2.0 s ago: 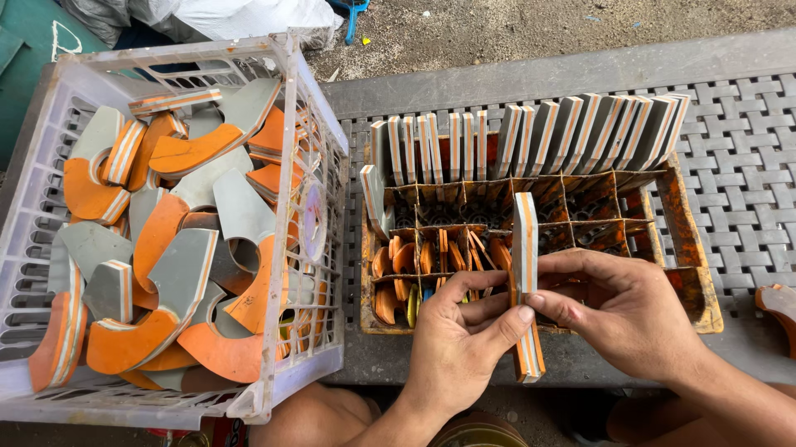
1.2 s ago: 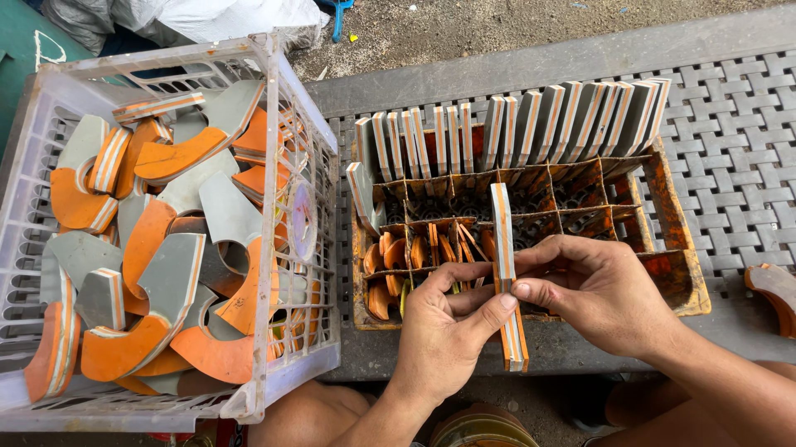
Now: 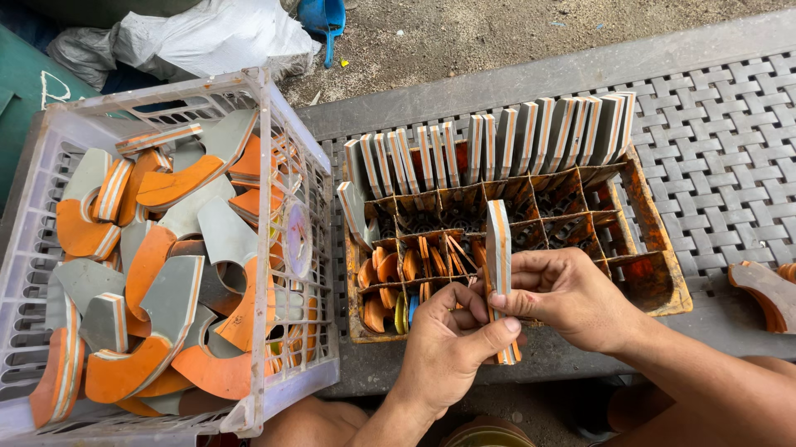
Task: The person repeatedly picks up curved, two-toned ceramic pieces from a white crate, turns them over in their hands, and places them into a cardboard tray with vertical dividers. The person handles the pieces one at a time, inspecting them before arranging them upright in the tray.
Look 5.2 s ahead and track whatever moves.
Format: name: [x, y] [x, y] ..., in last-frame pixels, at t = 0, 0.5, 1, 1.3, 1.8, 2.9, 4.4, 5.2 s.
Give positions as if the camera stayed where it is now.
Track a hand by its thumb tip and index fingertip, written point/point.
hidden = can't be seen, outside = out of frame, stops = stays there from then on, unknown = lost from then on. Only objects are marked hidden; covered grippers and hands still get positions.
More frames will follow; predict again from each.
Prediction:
gray and orange curved piece: [500, 281] [502, 291] [502, 258] [509, 252] [514, 256] [509, 248] [243, 192] [243, 192]
left hand: [508, 319]/[488, 318] [511, 337]/[518, 307] [516, 334]/[505, 312] [534, 344]/[505, 295] [533, 356]/[512, 314] [507, 304]/[483, 278] [494, 343]/[475, 327] [374, 243]/[350, 252]
right hand: [497, 297]/[482, 282] [519, 312]/[492, 295] [511, 291]/[519, 282] [514, 284]/[530, 268] [526, 297]/[553, 288] [519, 277]/[511, 243] [461, 183]/[481, 157] [574, 258]/[580, 240]

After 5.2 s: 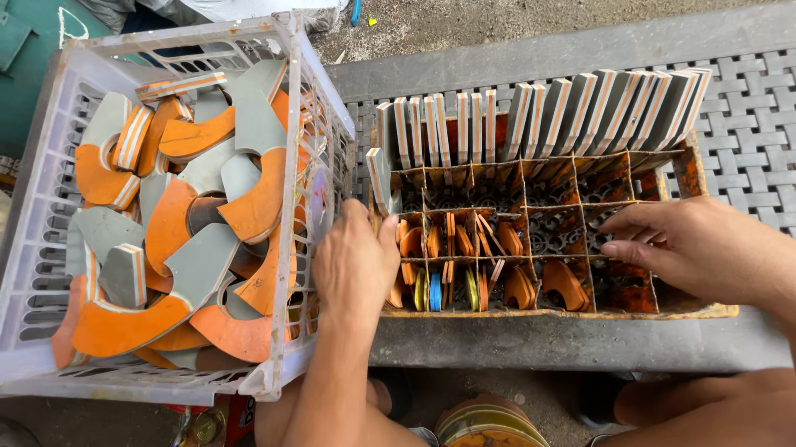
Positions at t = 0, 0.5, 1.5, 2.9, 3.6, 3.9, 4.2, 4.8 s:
gray layered curved piece: [381, 181] [357, 152] [442, 241] [516, 270] [519, 254] [508, 244] [506, 246] [517, 270]
thin orange curved plate: [565, 284] [565, 284] [554, 285] [531, 321] [528, 302] [530, 298] [528, 298] [533, 326]
left hand: [390, 217]/[365, 225] [360, 175]/[349, 185] [439, 240]/[455, 202] [509, 286]/[515, 254] [533, 301]/[538, 246] [523, 296]/[539, 255] [521, 297]/[544, 260] [524, 332]/[544, 264]
right hand: [601, 251]/[608, 232] [594, 293]/[588, 273] [599, 269]/[563, 258] [528, 298]/[506, 271] [528, 279]/[522, 261] [531, 374]/[531, 213] [525, 362]/[528, 227] [547, 293]/[519, 256]

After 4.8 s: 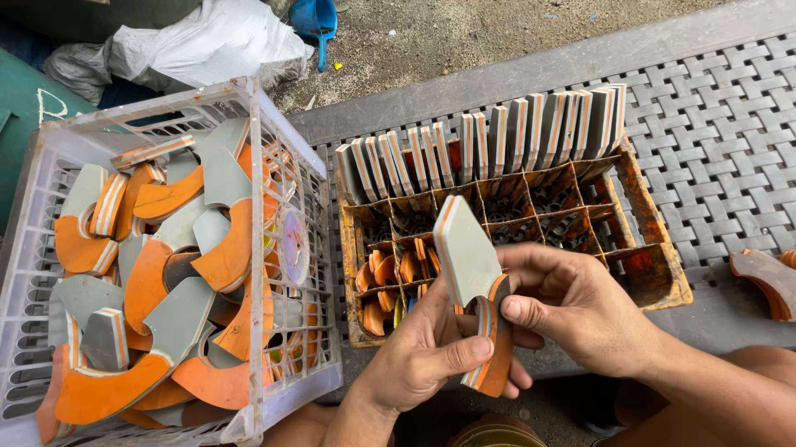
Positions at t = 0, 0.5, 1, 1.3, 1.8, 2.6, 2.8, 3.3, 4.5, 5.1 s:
gray layered curved piece: [478, 286] [494, 259] [512, 259] [510, 260] [521, 262] [502, 272] [477, 263] [477, 266] [532, 282] [714, 178]
thin orange curved plate: [500, 338] [502, 322] [500, 318] [499, 317] [525, 328] [521, 316] [505, 319] [501, 325] [547, 346] [717, 232]
left hand: [482, 346]/[501, 277] [493, 333]/[503, 312] [535, 375]/[504, 332] [525, 368]/[491, 342] [507, 349]/[511, 333] [483, 311]/[522, 298] [484, 287]/[525, 321] [501, 298]/[516, 303] [477, 287]/[523, 316] [535, 295]/[521, 289]
right hand: [508, 304]/[482, 271] [512, 293]/[518, 280] [516, 285]/[531, 281] [512, 287]/[538, 293] [549, 317]/[562, 299] [522, 270]/[505, 275] [501, 261]/[491, 284] [503, 280]/[480, 270] [578, 222]/[521, 280] outside/[689, 140]

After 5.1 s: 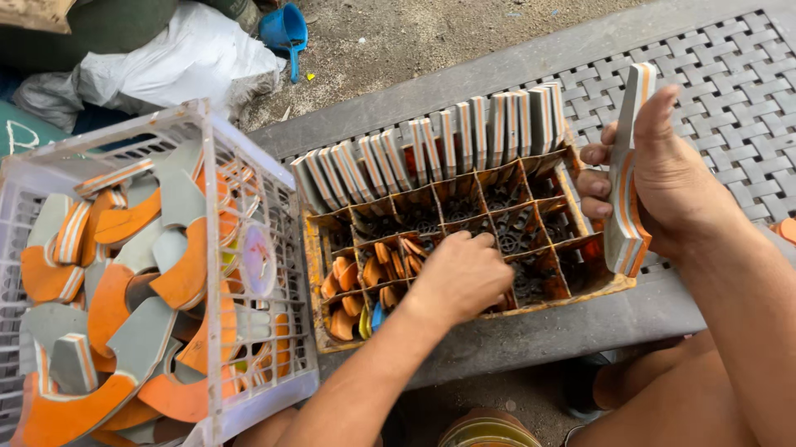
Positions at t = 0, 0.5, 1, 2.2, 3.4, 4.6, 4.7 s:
gray layered curved piece: [629, 174] [632, 160] [536, 209] [466, 265] [475, 256] [443, 258] [444, 253]
thin orange curved plate: [637, 223] [625, 224] [549, 270] [455, 323] [471, 321] [462, 311] [463, 303]
thin orange curved plate: hidden hidden [426, 282] [432, 286] [448, 289] [442, 315] [438, 309]
left hand: [495, 294]/[481, 289] [498, 310]/[490, 290] [414, 252]/[428, 251] [433, 313]/[424, 276] [433, 305]/[444, 273] [475, 361]/[464, 298] [476, 346]/[459, 299]
right hand: [680, 97]/[611, 138] [605, 173]/[624, 125] [509, 228]/[495, 165] [448, 286]/[447, 263] [456, 279]/[457, 258] [470, 299]/[437, 286] [465, 306]/[445, 287]

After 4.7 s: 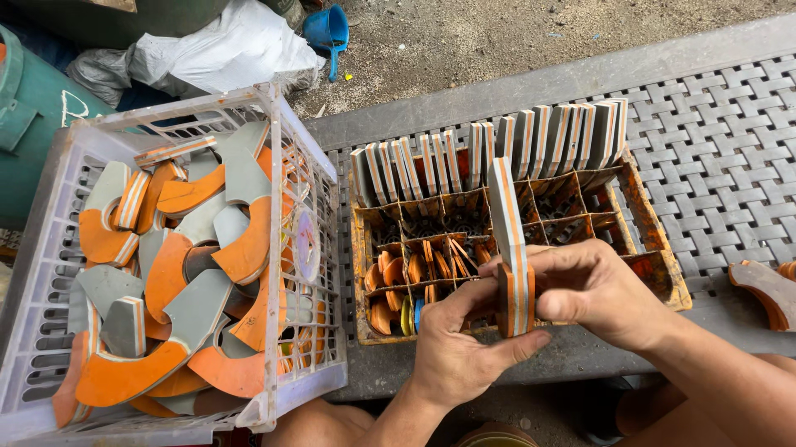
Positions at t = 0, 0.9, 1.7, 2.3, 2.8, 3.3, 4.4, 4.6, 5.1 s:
gray layered curved piece: [512, 246] [518, 243] [517, 289] [524, 299] [563, 395] [534, 379] [100, 190] stops
thin orange curved plate: [502, 302] [510, 295] [506, 313] [511, 314] [538, 411] [521, 401] [79, 202] stops
left hand: [545, 341]/[525, 294] [537, 313]/[489, 259] [522, 338]/[542, 298] [539, 347]/[542, 313] [525, 317]/[565, 326] [515, 317]/[545, 338] outside [230, 316]/[209, 297] [396, 259]/[381, 258]
right hand: [536, 301]/[505, 280] [530, 275]/[509, 244] [540, 300]/[500, 268] [524, 310]/[493, 280] [594, 377]/[557, 372] [548, 356]/[521, 353] [547, 247]/[552, 229] [553, 245]/[561, 237] [547, 259]/[547, 235]

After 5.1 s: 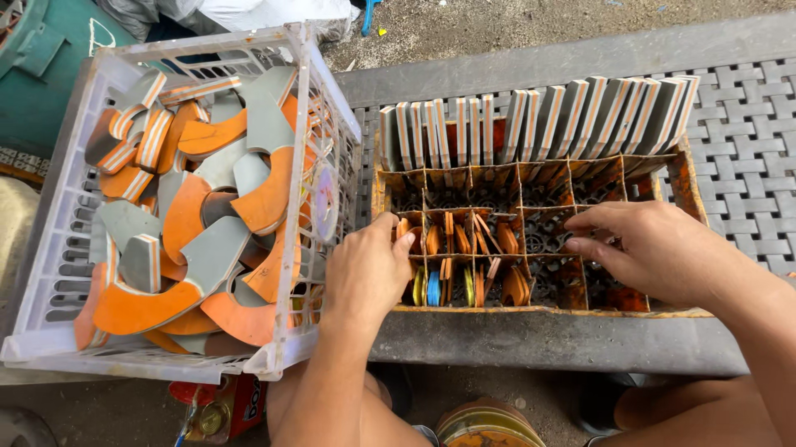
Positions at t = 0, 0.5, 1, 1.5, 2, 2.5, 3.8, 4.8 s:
gray layered curved piece: [683, 112] [683, 112] [703, 68] [500, 199] [400, 188] [414, 204] [479, 241] [488, 240]
left hand: [409, 234]/[393, 231] [421, 248]/[391, 236] [423, 249]/[391, 241] [482, 257]/[453, 207] [420, 238]/[424, 204] [432, 245]/[443, 219] [490, 279]/[509, 273] [503, 285]/[517, 265]
right hand: [567, 248]/[570, 224] [689, 100]/[705, 47] [692, 61]/[685, 42] [523, 172]/[537, 163] [510, 304]/[498, 275] [506, 277]/[492, 273] [512, 275]/[513, 246] [507, 268]/[501, 251]

